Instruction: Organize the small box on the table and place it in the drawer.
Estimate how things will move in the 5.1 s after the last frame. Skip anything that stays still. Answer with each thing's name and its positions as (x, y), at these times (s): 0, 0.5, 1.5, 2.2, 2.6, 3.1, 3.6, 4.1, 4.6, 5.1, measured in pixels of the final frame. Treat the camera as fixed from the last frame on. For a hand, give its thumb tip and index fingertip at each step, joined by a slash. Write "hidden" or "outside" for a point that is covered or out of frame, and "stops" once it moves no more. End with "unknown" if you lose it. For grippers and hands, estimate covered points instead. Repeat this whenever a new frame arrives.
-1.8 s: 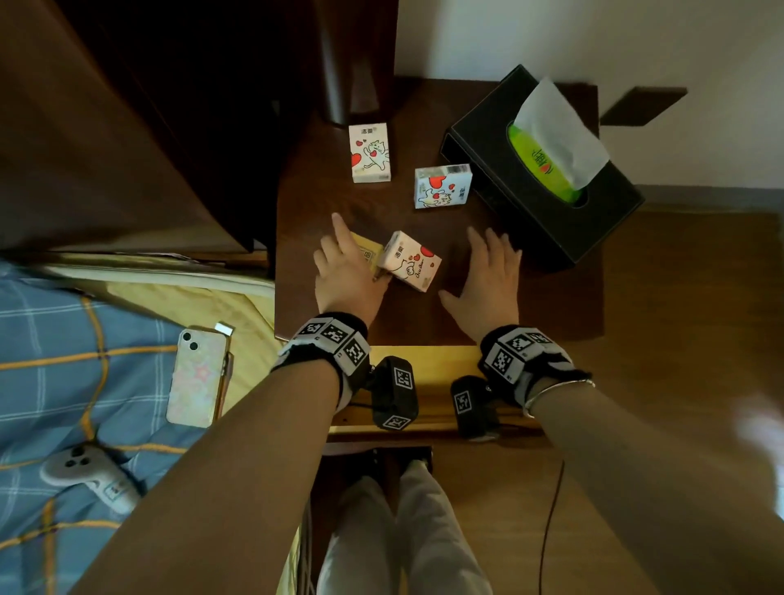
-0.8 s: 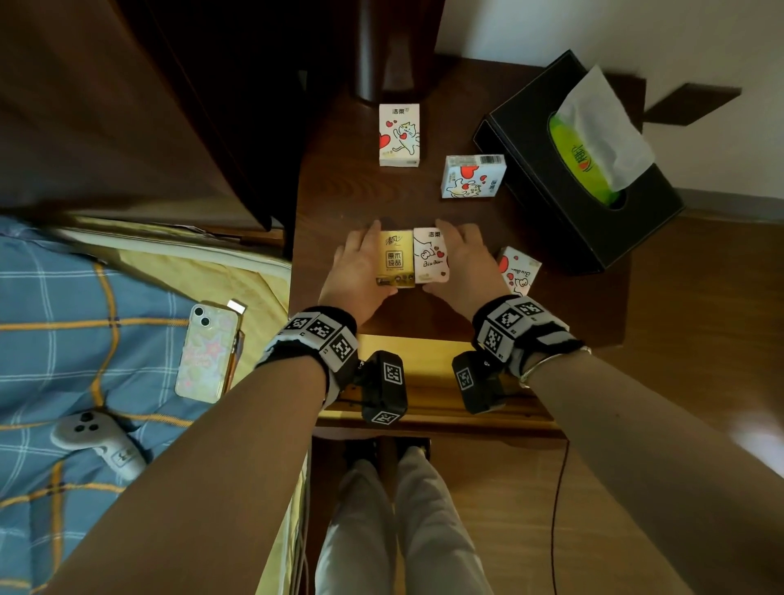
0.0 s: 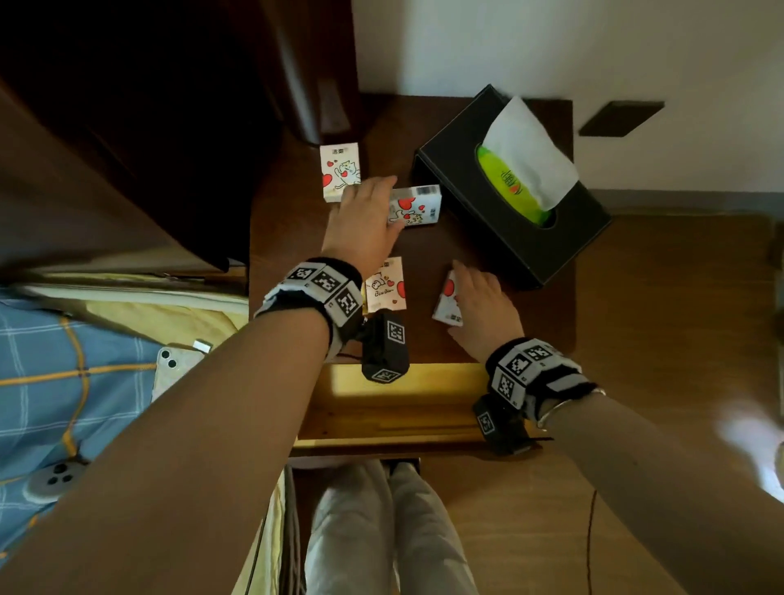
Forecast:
blue cartoon tissue pack: (414, 205) (389, 192) (352, 283) (355, 285) (355, 285) (355, 285) (348, 279) (341, 273) stops
blue cartoon tissue pack: (450, 299) (441, 274) (387, 285) (387, 283) (388, 284) (388, 284) (388, 284) (388, 284) (393, 282) (394, 293)
pink cartoon tissue pack: (341, 171) (341, 171) (341, 171) (341, 171) (340, 170) (295, 201) (345, 278) (346, 283) (358, 281) (361, 290)
left hand: (401, 216)/(390, 170) (376, 192)/(370, 175) (343, 285)/(327, 285) (353, 206)/(338, 175) (375, 204)/(366, 189) (339, 239)/(319, 217) (383, 325)/(368, 288) (333, 281)/(312, 293) (346, 267)/(316, 260) (347, 275)/(331, 275)
right hand: (451, 330)/(457, 261) (441, 301)/(449, 244) (393, 319)/(396, 246) (378, 302)/(388, 225) (389, 252)/(404, 212) (392, 248)/(424, 213) (401, 274)/(427, 239) (398, 281)/(417, 261) (389, 277)/(397, 278) (383, 291)/(397, 280)

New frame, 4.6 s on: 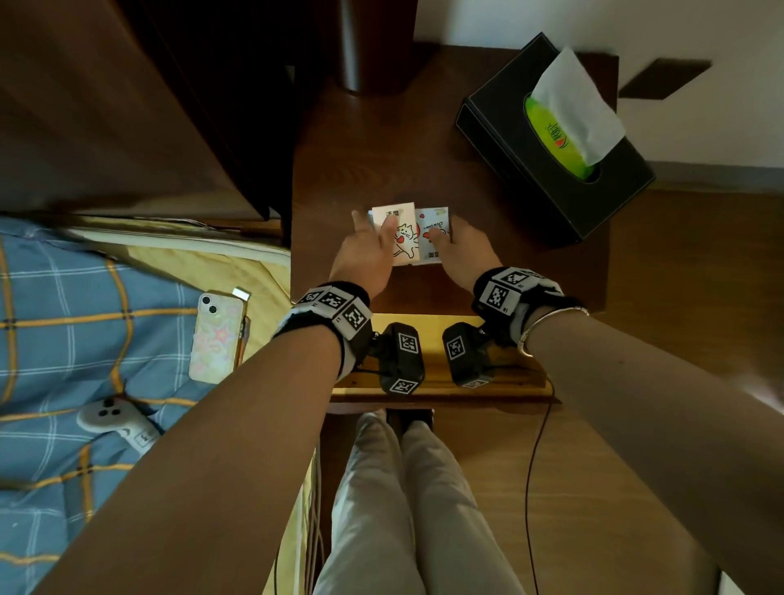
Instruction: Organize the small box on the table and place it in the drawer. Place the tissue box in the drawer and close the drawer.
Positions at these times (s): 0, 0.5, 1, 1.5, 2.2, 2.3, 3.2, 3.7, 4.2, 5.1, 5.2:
blue cartoon tissue pack: (371, 221) (373, 225) (374, 242) (363, 287) (360, 321) (362, 322) hidden hidden hidden hidden hidden
blue cartoon tissue pack: (434, 233) (433, 244) (438, 264) (425, 320) (407, 345) (405, 344) (398, 353) (376, 353) stops
pink cartoon tissue pack: (396, 233) (398, 243) (402, 263) (390, 317) (381, 345) (380, 344) (377, 356) (342, 353) (341, 354) (348, 359) (349, 359)
left hand: (391, 215)/(357, 211) (392, 222)/(372, 225) (394, 248)/(373, 246) (379, 311)/(358, 295) (376, 338)/(357, 328) (377, 338)/(359, 330) (369, 353)/(361, 322) (370, 370)/(364, 342) (370, 371)/(363, 339) (421, 341)/(411, 298) (436, 312)/(427, 266)
right hand: (430, 227)/(436, 231) (423, 242)/(434, 234) (428, 263)/(436, 252) (413, 318)/(423, 301) (395, 346)/(403, 334) (395, 345)/(404, 333) (398, 360)/(407, 345) (376, 366)/(374, 355) (372, 368)/(365, 353) (479, 345)/(465, 330) (504, 319)/(486, 306)

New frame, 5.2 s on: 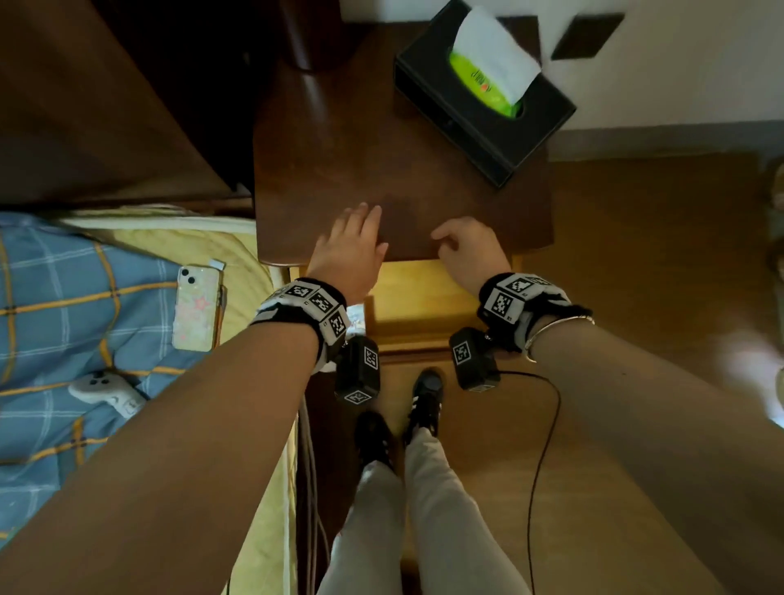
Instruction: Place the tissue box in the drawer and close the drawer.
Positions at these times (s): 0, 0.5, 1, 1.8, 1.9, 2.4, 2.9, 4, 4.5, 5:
black tissue box: (485, 91) (491, 68) (481, 84) (469, 222) (469, 245) (447, 346) (433, 309) (438, 312) (433, 320) (433, 320)
wooden nightstand drawer: (412, 307) (412, 307) (412, 307) (412, 307) (412, 307) (412, 307) (412, 307) (412, 307) (404, 303) (403, 289)
left hand: (383, 241)/(373, 203) (440, 153)/(428, 98) (429, 152)/(451, 94) (410, 264)/(433, 221) (409, 285)/(432, 239) (399, 367)/(412, 323) (399, 336)/(409, 296) (434, 341)/(416, 311) (374, 362)/(391, 329) (367, 342)/(384, 305)
right hand: (448, 244)/(433, 237) (479, 148)/(492, 95) (493, 163)/(486, 114) (487, 266)/(476, 226) (488, 285)/(476, 243) (473, 363)/(453, 323) (463, 330)/(445, 299) (442, 328)/(447, 306) (469, 359)/(453, 325) (467, 333)/(449, 306)

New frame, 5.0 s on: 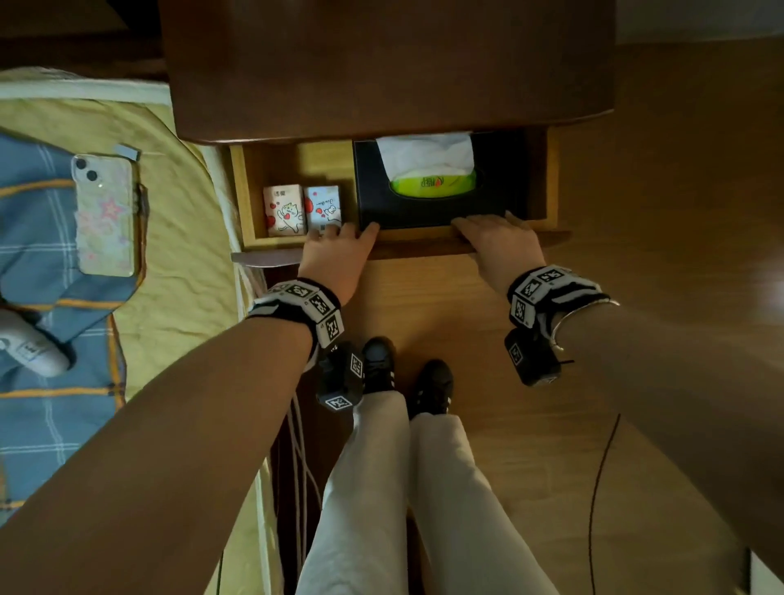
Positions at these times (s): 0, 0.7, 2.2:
wooden nightstand drawer: (394, 190) (396, 182) (393, 153)
left hand: (347, 263)/(370, 214) (335, 243)/(338, 129) (317, 150)/(316, 59)
right hand: (481, 250)/(457, 214) (452, 228)/(464, 114) (481, 130)/(458, 45)

